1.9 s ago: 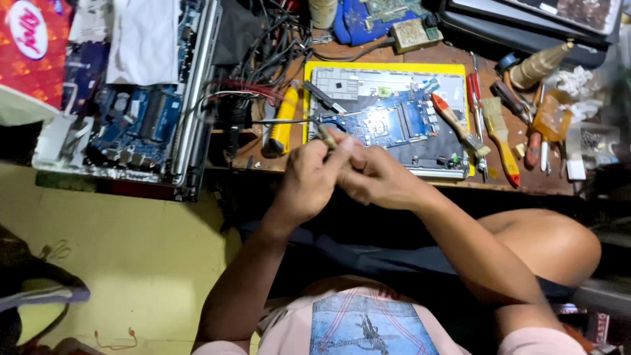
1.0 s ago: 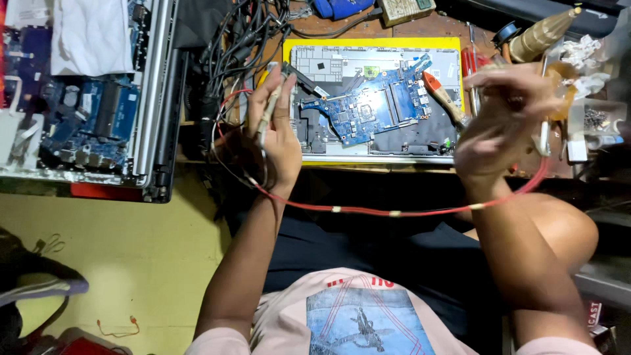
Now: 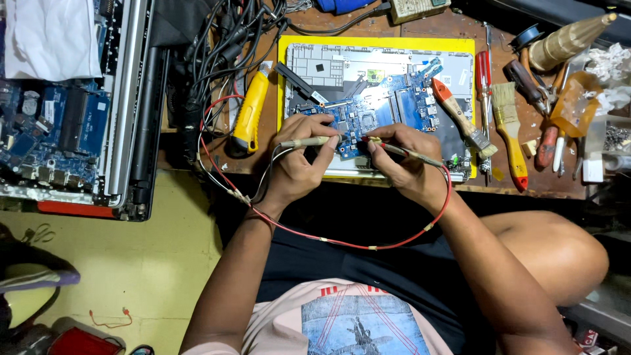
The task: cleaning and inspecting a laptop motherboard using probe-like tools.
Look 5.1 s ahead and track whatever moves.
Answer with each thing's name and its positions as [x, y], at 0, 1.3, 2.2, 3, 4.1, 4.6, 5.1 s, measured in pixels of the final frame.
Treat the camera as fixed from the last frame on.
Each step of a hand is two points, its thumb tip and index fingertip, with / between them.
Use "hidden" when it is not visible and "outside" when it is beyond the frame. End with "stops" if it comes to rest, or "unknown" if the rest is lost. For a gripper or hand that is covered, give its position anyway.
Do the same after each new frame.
test probe with black lead: [307, 142] [311, 145] [311, 147] [269, 140] [270, 130] [274, 126] [277, 124]
test probe with red lead: [404, 152] [398, 154] [399, 159] [411, 167] [379, 153] [359, 146] [355, 145]
left hand: [339, 137]/[335, 134] [338, 139]/[334, 138] [339, 140]/[336, 140] [276, 132]/[301, 121] [294, 116]/[295, 107] [298, 115]/[300, 115] [301, 112]/[303, 114]
right hand: [371, 141]/[369, 134] [369, 144]/[367, 135] [366, 146]/[363, 135] [376, 138]/[375, 133] [360, 137]/[364, 127] [341, 141]/[336, 128] [338, 141]/[331, 126]

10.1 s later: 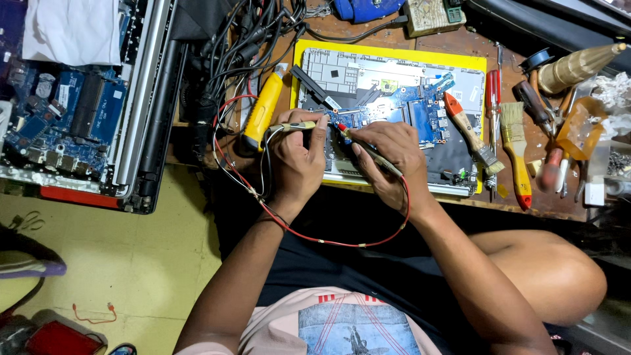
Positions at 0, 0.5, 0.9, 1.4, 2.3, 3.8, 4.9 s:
test probe with black lead: [298, 126] [298, 128] [308, 135] [316, 133] [419, 112] [420, 113] [414, 114]
test probe with red lead: [374, 154] [380, 152] [364, 167] [509, 128] [481, 137] [478, 141] [480, 143]
left hand: [325, 117]/[323, 119] [323, 117]/[324, 119] [334, 126]/[331, 124] [343, 117]/[344, 107] [438, 113]/[441, 105] [435, 116]/[439, 109] [433, 119]/[435, 111]
right hand: [354, 145]/[351, 134] [361, 143]/[359, 129] [350, 169]/[346, 144] [505, 111]/[505, 97] [463, 127]/[463, 117] [460, 130]/[456, 120] [460, 133]/[455, 124]

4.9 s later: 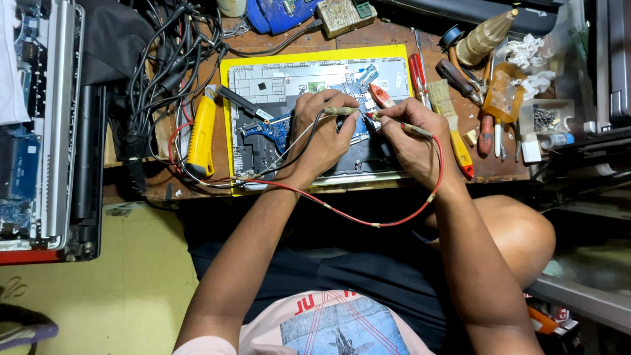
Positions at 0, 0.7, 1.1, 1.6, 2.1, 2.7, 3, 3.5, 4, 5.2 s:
test probe with black lead: [339, 111] [340, 113] [340, 112] [340, 112] [337, 110] [337, 109] [337, 110] [337, 110] [337, 110] [232, 175]
loose blue laptop motherboard: [330, 119] [330, 119] [330, 119] [330, 119] [330, 119] [330, 119] [330, 119] [330, 119] [330, 119] [321, 137]
left hand: [357, 112]/[358, 105] [357, 113]/[357, 108] [356, 113]/[357, 108] [356, 114]/[357, 108] [355, 113]/[356, 106] [356, 113]/[357, 106] [356, 112]/[357, 106] [355, 111]/[357, 107] [355, 113]/[357, 107] [263, 153]/[262, 145]
right hand: [384, 121]/[379, 113] [382, 121]/[378, 115] [384, 120]/[380, 115] [383, 121]/[377, 114] [387, 119]/[380, 112] [385, 121]/[380, 115] [385, 121]/[380, 115] [385, 120]/[380, 114] [384, 113]/[380, 108] [367, 114]/[377, 98]

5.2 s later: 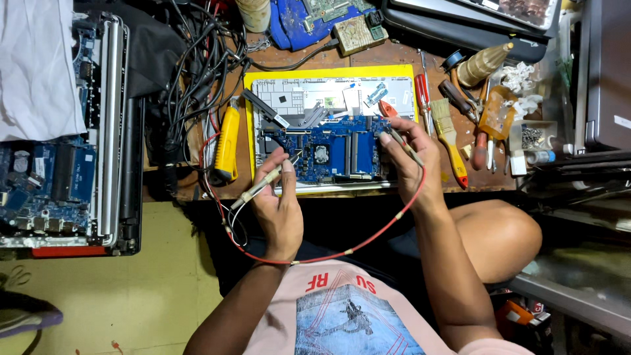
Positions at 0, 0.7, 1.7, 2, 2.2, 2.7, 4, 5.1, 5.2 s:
test probe with black lead: [260, 184] [286, 111] [306, 163] [309, 170] [313, 173] [302, 159] [311, 172] [309, 161] [310, 165]
test probe with red lead: [406, 148] [385, 175] [406, 176] [396, 177] [393, 180] [385, 166] [397, 178] [387, 175] [389, 176]
loose blue laptop motherboard: [335, 150] [334, 117] [340, 123] [340, 123] [340, 123] [344, 118] [361, 118] [349, 118] [349, 118]
left hand: [288, 166]/[286, 158] [319, 106]/[321, 101] [326, 151]/[329, 142] [334, 160]/[336, 150] [339, 160]/[342, 152] [323, 147]/[325, 138] [335, 159]/[333, 150] [332, 151]/[333, 144] [332, 154]/[335, 144]
right hand: [380, 135]/[388, 120] [359, 166]/[375, 156] [386, 161]/[397, 143] [374, 163]/[371, 153] [373, 163]/[373, 155] [369, 151]/[377, 134] [379, 158]/[394, 149] [374, 151]/[379, 141] [376, 150]/[380, 142]

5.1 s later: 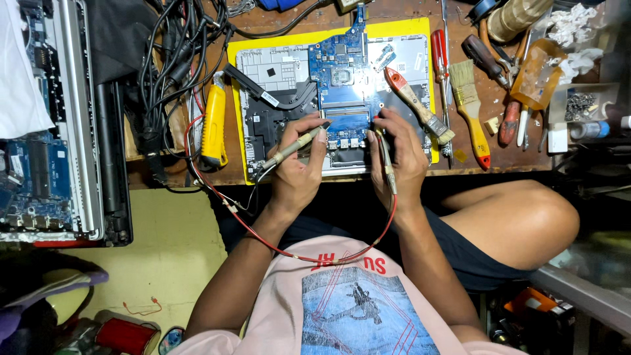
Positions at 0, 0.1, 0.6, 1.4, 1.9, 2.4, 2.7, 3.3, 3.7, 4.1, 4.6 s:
test probe with black lead: [295, 146] [295, 150] [307, 157] [311, 158] [311, 157] [310, 158] [311, 158] stops
test probe with red lead: [385, 160] [387, 161] [380, 165] [377, 163] [376, 163] [380, 163] [381, 164] [379, 164] [380, 164] [378, 165] [382, 176]
left hand: [321, 133]/[321, 124] [320, 136]/[324, 124] [328, 147]/[331, 138] [331, 146]/[334, 139] [329, 147]/[334, 140] [330, 142]/[333, 139] [334, 143]/[337, 138] stops
right hand: [371, 131]/[376, 119] [373, 131]/[377, 120] [352, 146]/[356, 140] [350, 144]/[353, 139] [350, 144]/[352, 141] [352, 142]/[356, 140] [353, 142]/[358, 140] [353, 141]/[357, 139] [353, 142]/[357, 140] [352, 142]/[356, 142] [364, 147]/[356, 132]

